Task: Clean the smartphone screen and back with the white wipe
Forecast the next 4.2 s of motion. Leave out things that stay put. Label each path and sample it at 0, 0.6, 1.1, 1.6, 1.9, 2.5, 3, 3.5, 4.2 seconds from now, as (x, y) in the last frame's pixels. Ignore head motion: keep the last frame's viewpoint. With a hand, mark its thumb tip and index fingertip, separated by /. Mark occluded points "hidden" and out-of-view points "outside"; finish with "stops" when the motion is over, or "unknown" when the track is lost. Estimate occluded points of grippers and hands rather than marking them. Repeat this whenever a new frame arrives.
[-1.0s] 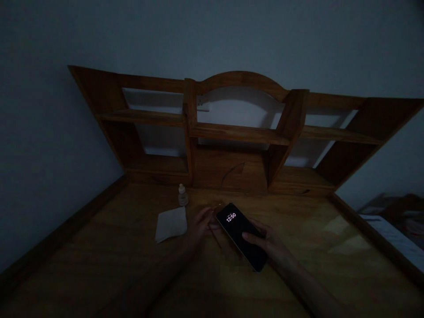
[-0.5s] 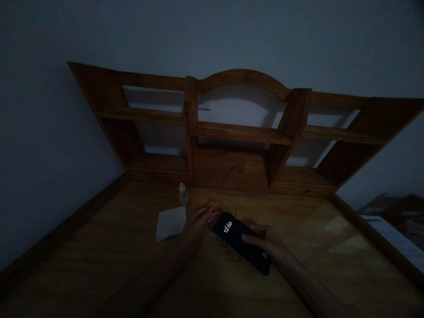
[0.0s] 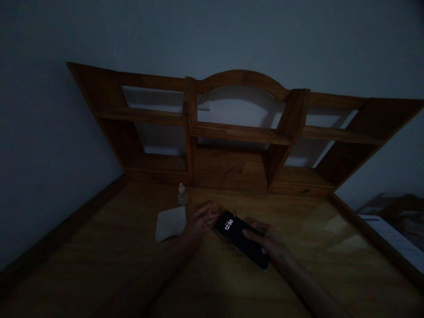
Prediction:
black smartphone: (241, 238) (239, 239) (242, 239) (240, 241) (240, 240) (239, 241) (240, 242) (239, 237) (237, 253)
clear phone case: (228, 234) (234, 240) (238, 243) (238, 244) (238, 243) (238, 243) (238, 244) (238, 239) (236, 254)
left hand: (215, 210)/(213, 204) (215, 206)/(219, 209) (220, 212)/(224, 210) (229, 226)/(224, 209) (231, 228)/(227, 207) (231, 228)/(225, 207) (231, 227)/(226, 208) (228, 220)/(222, 206) (230, 225)/(228, 215)
right hand: (244, 231)/(247, 234) (243, 231)/(246, 235) (244, 229)/(247, 235) (245, 231)/(241, 235) (245, 229)/(243, 234) (243, 230)/(244, 238) (242, 230)/(247, 236) (248, 228)/(245, 217) (242, 235)/(239, 241)

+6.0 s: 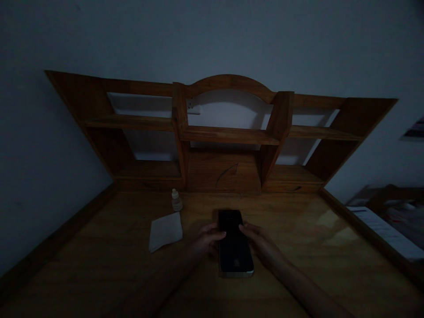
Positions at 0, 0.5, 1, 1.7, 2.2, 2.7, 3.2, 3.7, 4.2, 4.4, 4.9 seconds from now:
black smartphone: (234, 242) (233, 237) (233, 236) (229, 228) (229, 229) (228, 228) (230, 227) (230, 228) (233, 250) (230, 249) (236, 237)
clear phone case: (234, 245) (233, 239) (233, 239) (229, 231) (229, 231) (228, 230) (230, 229) (230, 230) (233, 251) (230, 250) (236, 238)
left hand: (228, 232)/(226, 229) (226, 228)/(226, 225) (231, 239)/(232, 226) (226, 227)/(225, 221) (227, 227)/(222, 218) (227, 227)/(222, 216) (228, 237)/(227, 231) (230, 241)/(227, 224) (232, 238)/(224, 255) (230, 235)/(228, 245) (236, 255)/(240, 256)
right hand: (241, 227)/(238, 233) (239, 230)/(235, 231) (240, 229)/(235, 230) (240, 232)/(232, 229) (239, 235)/(232, 231) (239, 235)/(232, 230) (239, 233)/(234, 231) (239, 237)/(234, 228) (237, 247)/(231, 242) (235, 246)/(228, 241) (241, 234)/(237, 232)

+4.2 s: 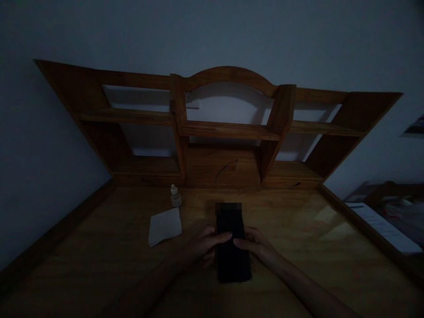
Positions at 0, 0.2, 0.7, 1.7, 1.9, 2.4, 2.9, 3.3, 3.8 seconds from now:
black smartphone: (232, 245) (230, 243) (235, 231) (236, 241) (235, 246) (234, 252) (234, 248) (233, 245) (233, 237)
clear phone case: (232, 246) (230, 244) (235, 232) (236, 242) (235, 247) (234, 253) (234, 249) (233, 246) (233, 238)
left hand: (231, 233)/(223, 250) (229, 230)/(227, 240) (235, 249)/(239, 250) (235, 248)/(231, 256) (235, 248)/(234, 252) (235, 254)/(241, 252) (235, 240)/(234, 250) (230, 230)/(234, 239) (228, 224)/(228, 229)
right hand: (236, 242)/(230, 237) (234, 241)/(227, 236) (240, 229)/(236, 227) (242, 226)/(256, 250) (240, 230)/(257, 255) (238, 231)/(250, 256) (246, 221)/(244, 248) (237, 233)/(243, 248) (238, 224)/(242, 233)

